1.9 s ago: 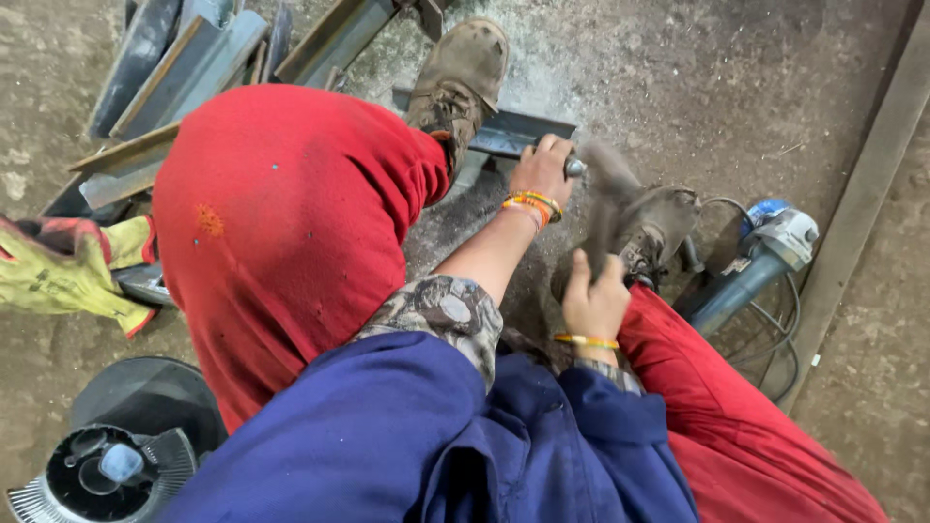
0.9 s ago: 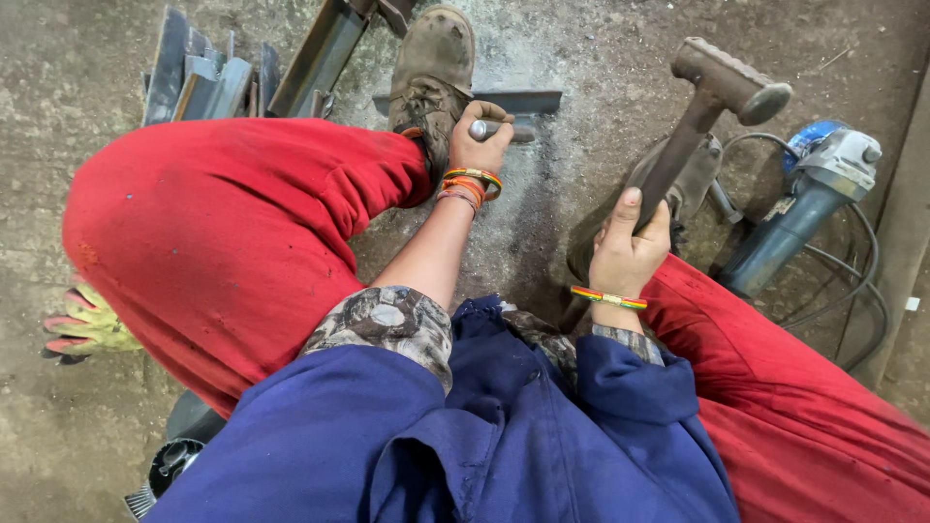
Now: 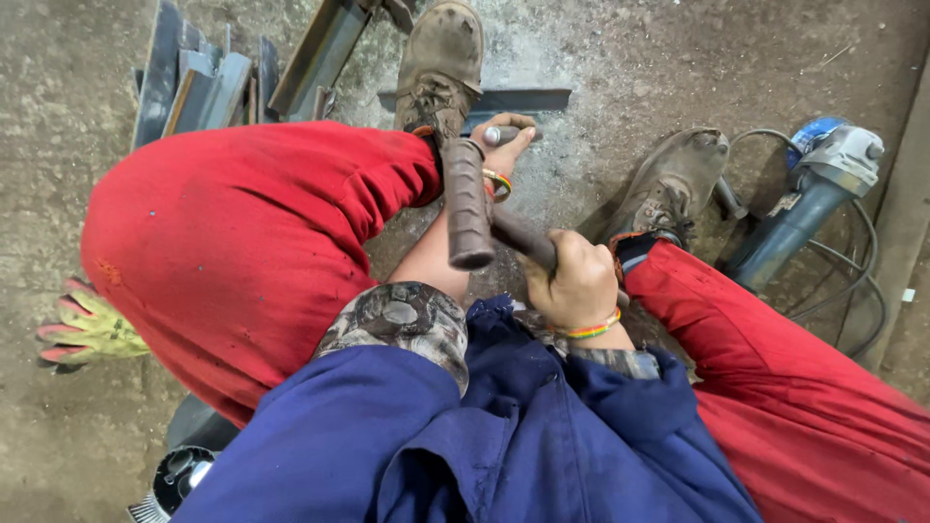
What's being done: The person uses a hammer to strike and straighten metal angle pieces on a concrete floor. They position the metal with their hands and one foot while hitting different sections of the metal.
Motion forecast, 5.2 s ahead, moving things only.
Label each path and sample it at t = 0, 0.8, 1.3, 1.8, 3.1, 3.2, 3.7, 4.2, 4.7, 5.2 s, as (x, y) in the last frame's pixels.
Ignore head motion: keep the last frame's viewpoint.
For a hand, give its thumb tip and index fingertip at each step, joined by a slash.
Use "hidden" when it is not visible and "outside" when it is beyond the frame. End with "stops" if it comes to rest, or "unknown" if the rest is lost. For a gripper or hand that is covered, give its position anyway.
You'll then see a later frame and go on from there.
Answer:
steel hammer: (501, 225) (503, 203) (492, 227) (502, 220) (527, 178) (532, 175) (536, 179) (665, 131) (703, 113) (693, 120)
steel chisel: (506, 135) (509, 132) (516, 132) (528, 129) (524, 126) (524, 136) (528, 103) (545, 95) (536, 91) (529, 87)
left hand: (533, 133)/(531, 128) (533, 133)/(531, 124) (541, 127)/(541, 120) (549, 128)/(549, 120) (533, 118)/(523, 117) (535, 132)/(525, 128) (541, 98)/(529, 96) (560, 102)/(535, 84) (560, 101)/(531, 81) (554, 93)/(529, 88)
right hand: (526, 247)/(556, 236) (533, 247)/(559, 239) (537, 251)/(561, 241) (550, 244)/(569, 238) (546, 226)/(568, 233) (548, 225)/(570, 231) (550, 228)/(566, 230) (603, 210)/(603, 211) (623, 187)/(627, 186) (659, 184)/(639, 209)

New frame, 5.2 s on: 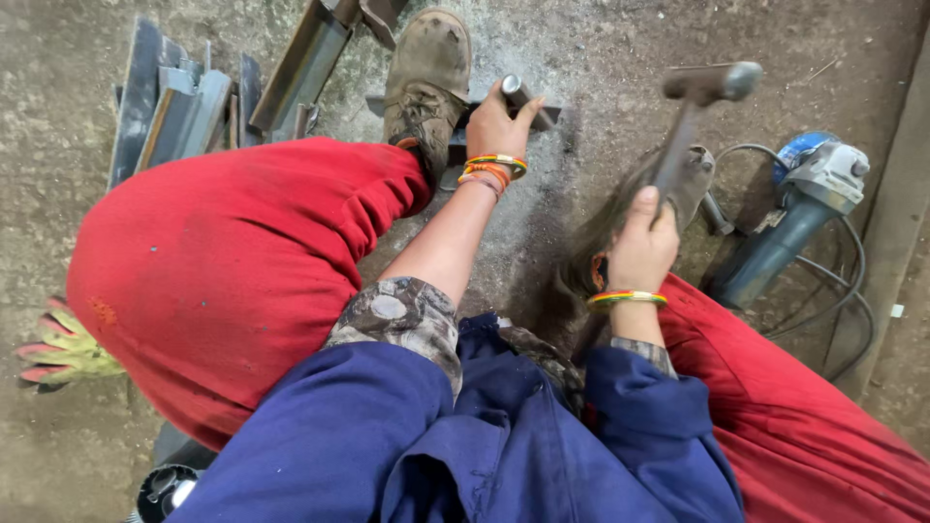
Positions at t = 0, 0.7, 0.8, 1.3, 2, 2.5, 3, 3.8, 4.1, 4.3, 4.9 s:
steel hammer: (682, 131) (712, 130) (731, 126) (702, 127) (652, 172) (632, 192) (690, 184) (765, 134) (766, 135) (762, 135) (785, 129)
steel chisel: (517, 93) (572, 104) (576, 102) (560, 107) (559, 88) (565, 91) (570, 94) (558, 78) (565, 78) stops
left hand: (542, 99)/(517, 94) (591, 109)/(567, 87) (592, 108)/(569, 91) (577, 115)/(557, 95) (587, 94)/(558, 80) (586, 101)/(581, 82) (586, 100)/(574, 78) (584, 87)/(568, 72) (592, 86)/(576, 73) stops
right hand: (649, 194)/(628, 218) (671, 192)/(649, 207) (675, 201)/(653, 211) (659, 199)/(648, 209) (632, 223)/(642, 218) (626, 243)/(636, 239) (646, 248)/(660, 220) (706, 203)/(677, 220) (706, 205)/(678, 218) (701, 206)/(676, 222) (711, 214)/(685, 212)

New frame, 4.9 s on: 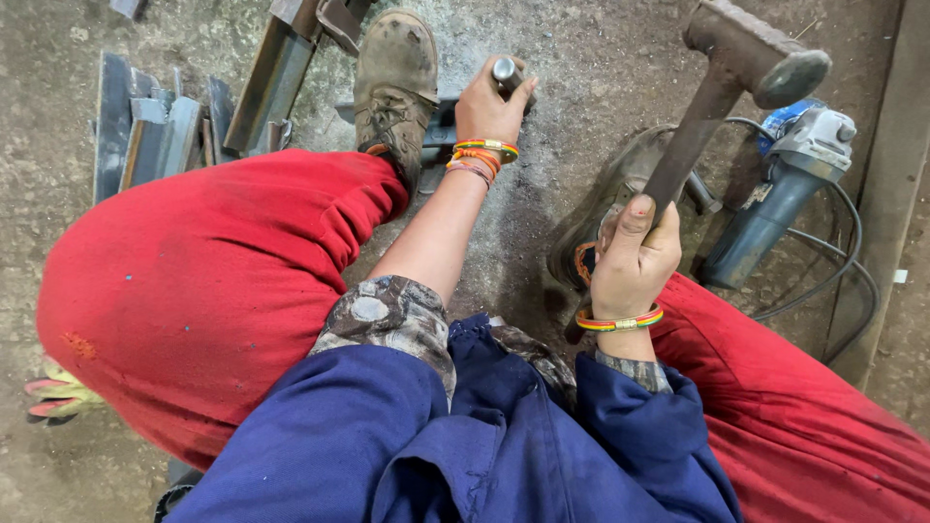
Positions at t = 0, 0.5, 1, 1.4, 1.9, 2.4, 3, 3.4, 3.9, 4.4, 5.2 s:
steel hammer: (708, 105) (691, 142) (682, 112) (718, 136) (682, 93) (711, 131) (640, 135) (662, 92) (644, 135) (667, 102) (573, 133)
steel chisel: (506, 74) (527, 95) (503, 99) (537, 91) (502, 92) (497, 103) (523, 86) (488, 103) (532, 84) (500, 97) (489, 111)
left hand: (534, 81)/(517, 68) (545, 98)/(530, 82) (531, 100)/(512, 86) (554, 95)/(539, 75) (530, 95)/(514, 78) (524, 104)/(507, 91) (538, 93)/(520, 73) (515, 101)/(498, 89) (545, 93)/(529, 72) (523, 99)/(506, 86) (516, 111)/(500, 95)
right hand: (643, 203)/(626, 200) (602, 219)/(606, 217) (638, 190)/(621, 204) (625, 225)/(617, 218) (629, 189)/(617, 196) (627, 219)/(619, 214) (576, 200)/(586, 202) (622, 178)/(609, 193) (577, 202)/(590, 200) (626, 180)/(612, 197) (564, 193)/(568, 215)

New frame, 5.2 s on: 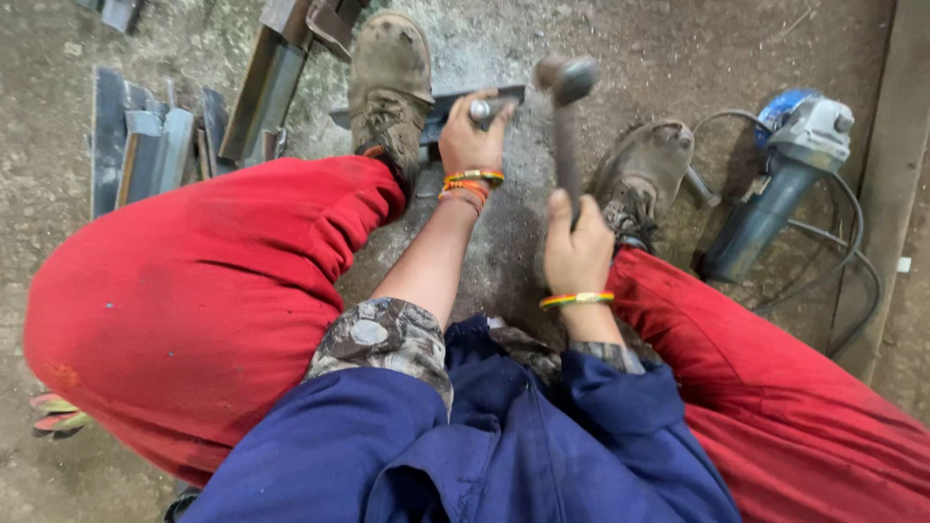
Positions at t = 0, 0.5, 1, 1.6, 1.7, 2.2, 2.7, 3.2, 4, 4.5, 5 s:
steel hammer: (567, 131) (702, 102) (529, 128) (474, 150) (497, 147) (503, 150) (504, 147) (491, 145) (525, 135) (485, 132) (435, 154)
steel chisel: (484, 110) (490, 81) (477, 87) (495, 86) (502, 91) (503, 92) (506, 91) (504, 83) (486, 77) (505, 74) (504, 71)
left hand: (510, 109)/(494, 94) (516, 78)/(496, 67) (498, 88)/(489, 73) (510, 84)/(492, 76) (507, 88)/(494, 80) (518, 84)/(498, 76) (525, 79)/(502, 73) (524, 76)/(503, 71) (520, 69)/(501, 67) (524, 68)/(497, 72) (527, 59)/(508, 61)
right hand: (559, 191)/(565, 213) (626, 202)/(613, 204) (534, 192)/(555, 206) (511, 210)/(542, 211) (523, 194)/(557, 205) (513, 198)/(548, 206) (514, 194)/(548, 206) (507, 209)/(541, 214) (534, 185)/(569, 204) (502, 191)/(541, 200) (492, 216)/(532, 213)

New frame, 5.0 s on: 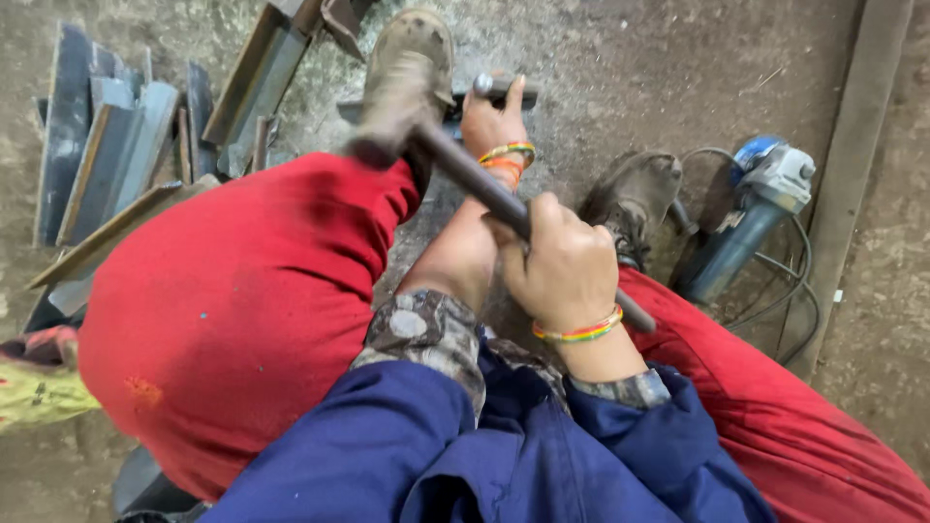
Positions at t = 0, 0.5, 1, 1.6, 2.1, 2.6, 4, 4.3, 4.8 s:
steel hammer: (450, 157) (438, 167) (491, 162) (716, 139) (720, 65) (743, 29) (645, 183) (640, 164) (604, 158)
steel chisel: (496, 89) (493, 88) (515, 81) (488, 104) (517, 95) (531, 83) (514, 92) (526, 101) (545, 110)
left hand: (520, 82)/(500, 80) (519, 77)/(500, 74) (540, 86)/(517, 87) (516, 101)/(498, 94) (538, 102)/(515, 91) (548, 99)/(528, 85) (534, 102)/(521, 90) (542, 112)/(527, 91) (561, 116)/(557, 94)
right hand: (500, 227)/(538, 229) (497, 228)/(542, 222) (514, 220)/(561, 214) (678, 238)/(667, 271) (636, 228)/(648, 230) (663, 163)/(672, 179) (631, 242)/(619, 263) (624, 225)/(612, 248) (609, 217)/(610, 222)

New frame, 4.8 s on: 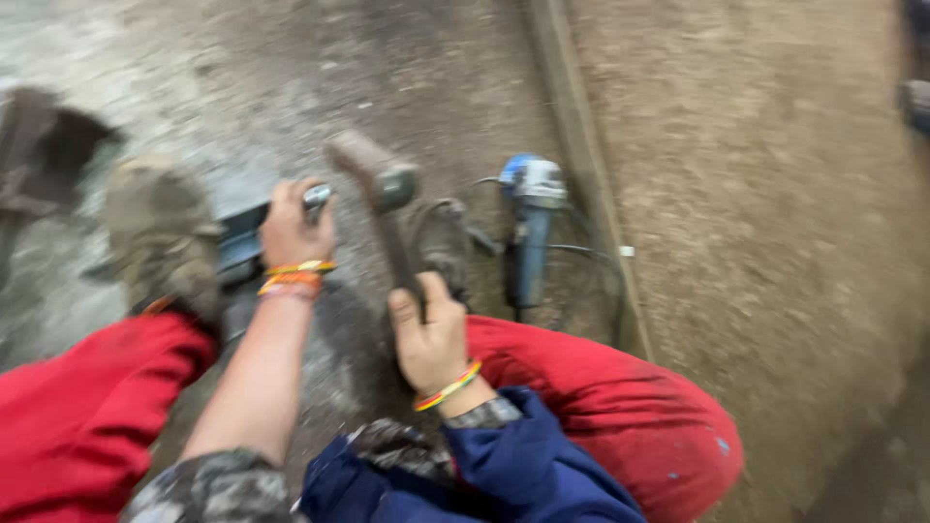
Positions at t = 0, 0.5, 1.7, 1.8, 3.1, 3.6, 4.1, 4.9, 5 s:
steel hammer: (387, 225) (378, 240) (446, 204) (404, 221) (382, 284) stops
steel chisel: (314, 199) (310, 189) (281, 250) (279, 288) hidden hidden hidden hidden hidden
blue-gray metal angle piece: (237, 240) (237, 240) (237, 240) (237, 240) (237, 240) (227, 273) (260, 220) (197, 290) (203, 288)
left hand: (332, 199)/(319, 181) (334, 194)/(311, 182) (309, 244)/(288, 241) (302, 277)/(286, 282) (407, 436)/(378, 415) (280, 312)/(268, 289) (237, 221)/(234, 218) (200, 304)/(175, 310) (223, 299)/(170, 286)
right hand: (396, 290)/(406, 289) (400, 284)/(416, 292) (429, 271)/(432, 282) (399, 297)/(416, 291) unknown

